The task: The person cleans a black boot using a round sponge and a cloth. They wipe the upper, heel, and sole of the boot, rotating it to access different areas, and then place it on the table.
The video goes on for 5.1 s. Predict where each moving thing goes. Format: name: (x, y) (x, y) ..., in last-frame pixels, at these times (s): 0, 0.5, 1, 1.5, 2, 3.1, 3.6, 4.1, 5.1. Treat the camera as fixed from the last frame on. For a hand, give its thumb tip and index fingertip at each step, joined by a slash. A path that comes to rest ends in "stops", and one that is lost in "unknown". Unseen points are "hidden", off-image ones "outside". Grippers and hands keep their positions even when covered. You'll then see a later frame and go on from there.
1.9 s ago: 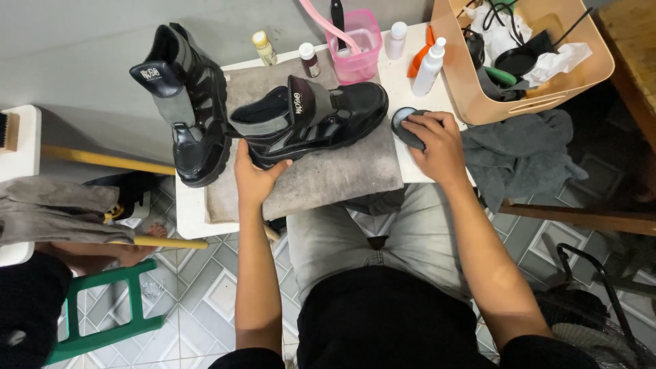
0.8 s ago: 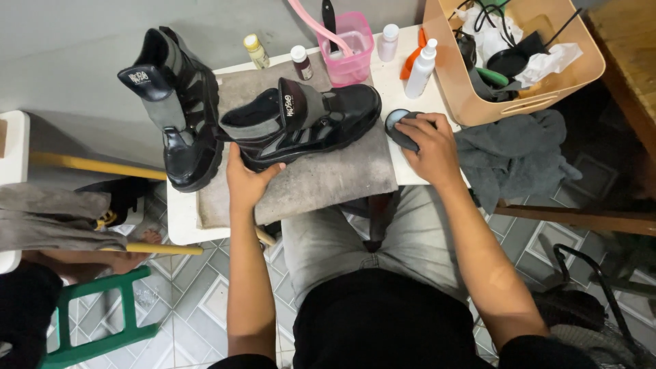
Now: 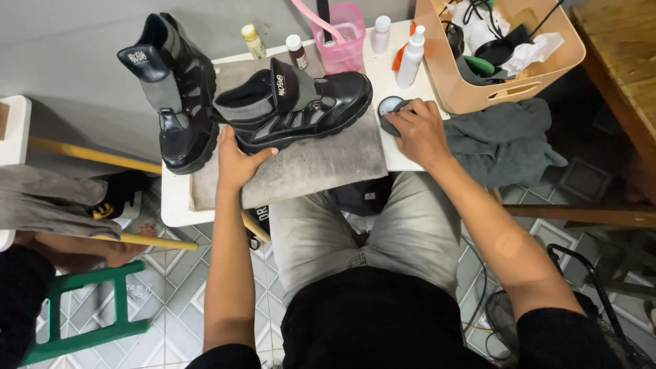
left hand: (275, 155)/(245, 124) (275, 155)/(246, 124) (276, 154)/(247, 125) (277, 154)/(247, 123) (277, 154)/(246, 121) (274, 148)/(246, 122) (255, 148)/(212, 122) (349, 170)/(352, 168) (336, 161)/(346, 150)
right hand: (394, 124)/(388, 120) (394, 119)/(389, 121) (393, 118)/(388, 119) (392, 118)/(388, 120) (391, 119)/(388, 120) (393, 115)/(391, 99) (399, 125)/(398, 107) stops

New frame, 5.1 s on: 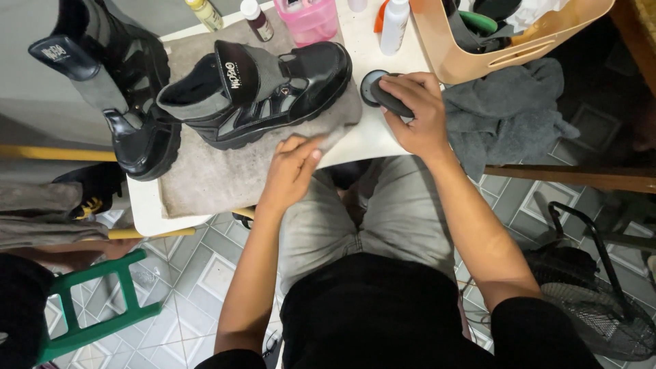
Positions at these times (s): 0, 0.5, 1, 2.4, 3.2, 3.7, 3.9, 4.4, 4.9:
round dark sponge: (394, 96) (388, 94) (383, 84) (312, 120) (297, 142) (286, 115) (290, 138) (348, 51) (324, 42)
left hand: (316, 153)/(326, 137) (333, 202)/(372, 187) (288, 206)/(300, 201) (239, 133)/(195, 109) (236, 133)/(194, 104) (235, 131)/(192, 104) (236, 132)/(194, 106) (237, 139)/(198, 112) (239, 141)/(202, 116)
right hand: (385, 100)/(381, 82) (378, 100)/(376, 81) (370, 89)/(372, 73) (318, 144)/(294, 127) (309, 155)/(278, 137) (293, 142)/(275, 115) (294, 155)/(270, 132) (338, 67)/(332, 32) (325, 55)/(307, 26)

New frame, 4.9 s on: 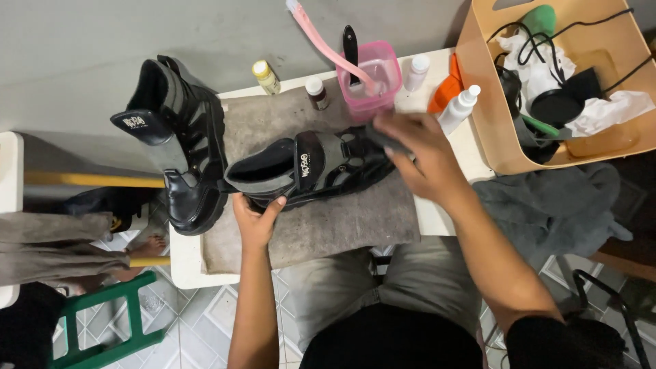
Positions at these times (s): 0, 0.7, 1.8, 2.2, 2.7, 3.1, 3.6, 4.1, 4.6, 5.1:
round dark sponge: (392, 137) (396, 144) (358, 218) (440, 182) (450, 175) (354, 179) (368, 161) (311, 236) (345, 188) (317, 198)
right hand: (390, 147)/(377, 123) (387, 163)/(378, 137) (359, 237)/(336, 225) (430, 200)/(421, 177) (447, 179)/(443, 155) (362, 182)/(343, 170) (375, 170)/(363, 140) (325, 257)/(295, 246) (352, 213)/(333, 192) (316, 214)/(295, 198)

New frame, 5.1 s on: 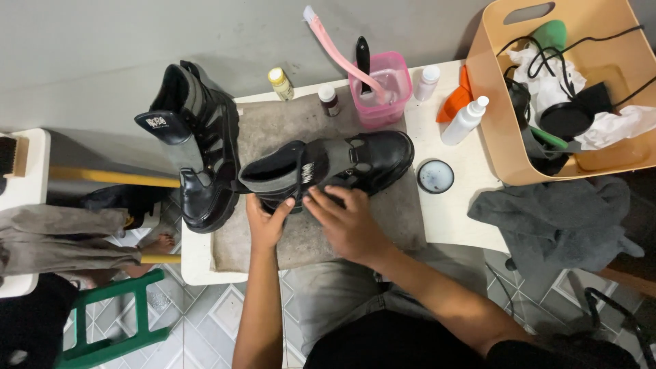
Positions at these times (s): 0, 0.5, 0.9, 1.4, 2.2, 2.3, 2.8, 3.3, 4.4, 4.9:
round dark sponge: (326, 202) (314, 244) (308, 231) (360, 204) (304, 229) (335, 214) (360, 203) (364, 203) (444, 187) (446, 190)
left hand: (291, 200)/(264, 172) (289, 200)/(260, 172) (278, 196)/(257, 170) (276, 199)/(255, 170) (274, 198)/(257, 170) (275, 198)/(256, 170) (275, 197)/(257, 171) (275, 199)/(256, 172) (274, 201)/(257, 173) (299, 218)/(268, 176)
right hand: (324, 217)/(304, 200) (316, 257)/(291, 249) (306, 247)/(286, 240) (357, 226)/(339, 203) (308, 246)/(292, 228) (332, 242)/(317, 217) (352, 221)/(339, 202) (361, 220)/(349, 205) (432, 209)/(434, 179) (436, 200)/(427, 181)

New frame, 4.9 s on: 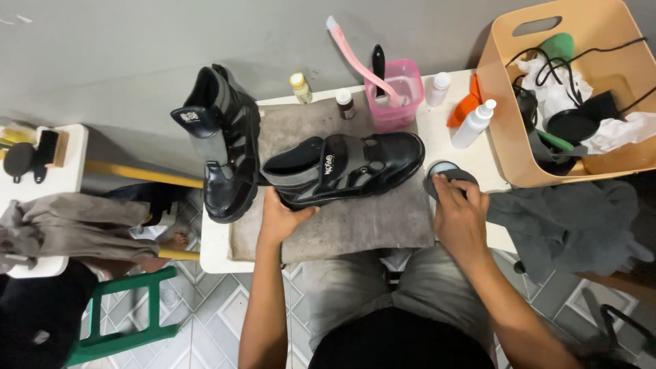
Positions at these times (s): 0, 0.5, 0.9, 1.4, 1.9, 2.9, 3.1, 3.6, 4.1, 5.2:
black and grey boot: (340, 169) (345, 178) (350, 149) (317, 104) (295, 87) (302, 89) (299, 85) (306, 86) (325, 116) (323, 110)
round dark sponge: (452, 188) (475, 198) (481, 202) (350, 140) (320, 111) (347, 61) (343, 91) (349, 96) (377, 93) (377, 92)
left hand: (310, 212)/(284, 171) (339, 221)/(263, 161) (335, 188)/(304, 91) (305, 128)/(284, 54) (268, 77)/(263, 44) (286, 114)/(272, 48) (280, 109)/(263, 47) (286, 116)/(272, 51) (304, 149)/(319, 84) (304, 133)/(325, 77)
right hand: (442, 197)/(433, 178) (462, 204)/(466, 186) (456, 256)/(455, 219) (349, 169)/(329, 168) (320, 129)/(300, 128) (347, 101)/(324, 70) (349, 114)/(319, 86) (355, 120)/(328, 90) (381, 131)/(350, 111) (377, 128)/(345, 114)

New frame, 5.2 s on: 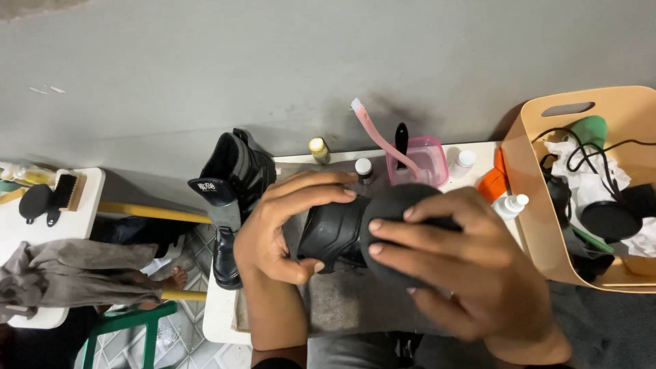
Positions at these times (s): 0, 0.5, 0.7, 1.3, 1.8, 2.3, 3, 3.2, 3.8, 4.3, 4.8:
black and grey boot: (348, 235) (358, 222) (359, 236) (368, 246) (376, 244) (371, 239) (362, 231) (348, 228) (349, 214) (353, 217) (371, 225)
round dark sponge: (410, 235) (385, 278) (425, 210) (453, 240) (485, 230) (481, 229) (507, 209) (520, 188) (457, 190) (472, 176) (439, 184)
left hand: (326, 261)/(351, 196) (337, 285)/(368, 196) (340, 270)/(337, 156) (334, 278)/(362, 203) (332, 277)/(355, 202) (327, 274)/(348, 197) (315, 262)/(330, 186) (307, 258)/(320, 181) (302, 247)/(319, 173) (312, 247)/(327, 175) (336, 254)/(355, 183)
right hand: (410, 282)/(373, 251) (388, 323)/(343, 300) (415, 242)/(392, 209) (455, 281)/(431, 249) (517, 284)/(459, 248) (493, 293)/(453, 243) (537, 258)/(488, 229) (522, 223)/(509, 191) (460, 234)/(436, 191) (461, 215)/(434, 186) (436, 219)/(402, 193)

